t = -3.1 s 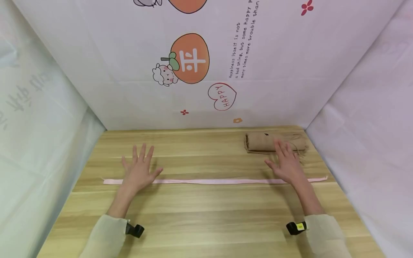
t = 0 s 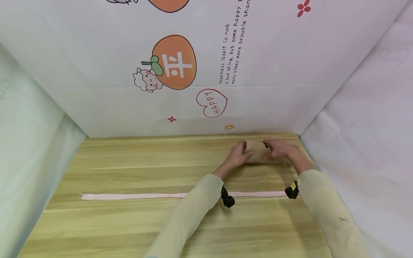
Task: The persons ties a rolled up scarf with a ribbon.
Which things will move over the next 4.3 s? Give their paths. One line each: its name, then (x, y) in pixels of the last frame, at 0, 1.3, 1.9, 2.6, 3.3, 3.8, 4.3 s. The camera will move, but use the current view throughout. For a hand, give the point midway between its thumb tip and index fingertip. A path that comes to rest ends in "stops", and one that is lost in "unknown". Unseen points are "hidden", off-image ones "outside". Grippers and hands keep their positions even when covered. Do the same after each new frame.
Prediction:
rolled beige scarf: (263, 152) (253, 148) (230, 160) (213, 171) (203, 177) (198, 185) (198, 192)
left hand: (254, 148) (241, 137) (223, 141) (219, 143) (208, 145) (201, 145) (201, 154)
right hand: (265, 150) (255, 143) (233, 153) (215, 162) (205, 180) (201, 195) (202, 202)

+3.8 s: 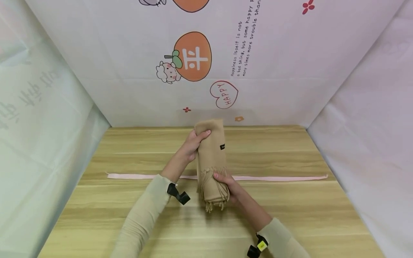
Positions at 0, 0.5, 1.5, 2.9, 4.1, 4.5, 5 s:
rolled beige scarf: (212, 165) (211, 173) (213, 179) stops
left hand: (215, 131) (214, 140) (216, 147) (199, 176) (198, 179) (198, 177) (196, 173)
right hand: (215, 174) (215, 182) (214, 188) (236, 176) (235, 181) (235, 180) (238, 178)

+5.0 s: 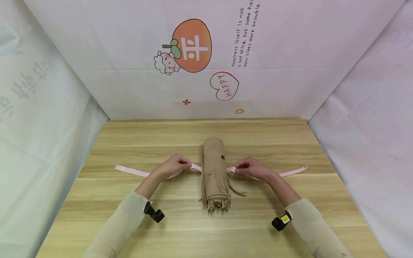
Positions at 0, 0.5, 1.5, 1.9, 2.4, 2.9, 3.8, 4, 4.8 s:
pink ribbon: (230, 170) (230, 167) (220, 161) (219, 159) (221, 156) (218, 156) (213, 158) (213, 158) (214, 162)
left hand: (196, 167) (198, 166) (209, 163) (212, 162) (216, 160) stops
right hand: (238, 172) (237, 168) (223, 162) (223, 159) (224, 157) (222, 156) (218, 157) (217, 157) (219, 161)

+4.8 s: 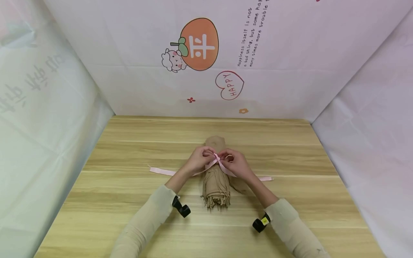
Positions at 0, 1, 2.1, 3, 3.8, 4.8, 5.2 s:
left hand: (220, 156) (219, 155) (201, 153) (165, 154) (164, 169) (203, 171) (200, 161)
right hand: (223, 159) (225, 153) (246, 148) (284, 153) (287, 166) (236, 169) (236, 158)

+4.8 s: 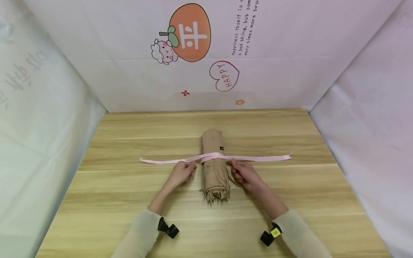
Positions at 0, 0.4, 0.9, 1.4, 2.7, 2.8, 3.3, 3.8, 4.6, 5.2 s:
pink ribbon: (214, 156) (214, 155) (215, 155) (216, 155) (216, 160) (216, 160) (216, 162) (214, 162) (214, 147) (215, 149)
left hand: (200, 167) (197, 157) (197, 150) (208, 149) (207, 150) (209, 151) (214, 150) (216, 146) (221, 148) (219, 149)
right hand: (234, 163) (234, 152) (237, 150) (234, 148) (238, 147) (237, 145) (227, 144) (224, 143) (218, 146) (222, 147)

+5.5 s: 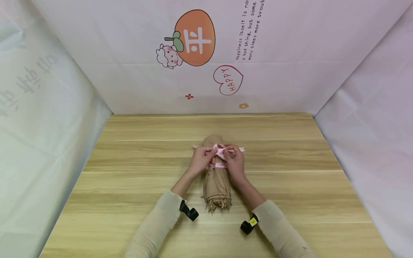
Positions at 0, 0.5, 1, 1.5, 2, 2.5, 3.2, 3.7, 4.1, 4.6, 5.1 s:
right hand: (228, 150) (229, 149) (230, 149) (231, 151) (240, 146) (233, 149) (227, 156) (226, 157) (224, 151) (226, 151) (229, 146)

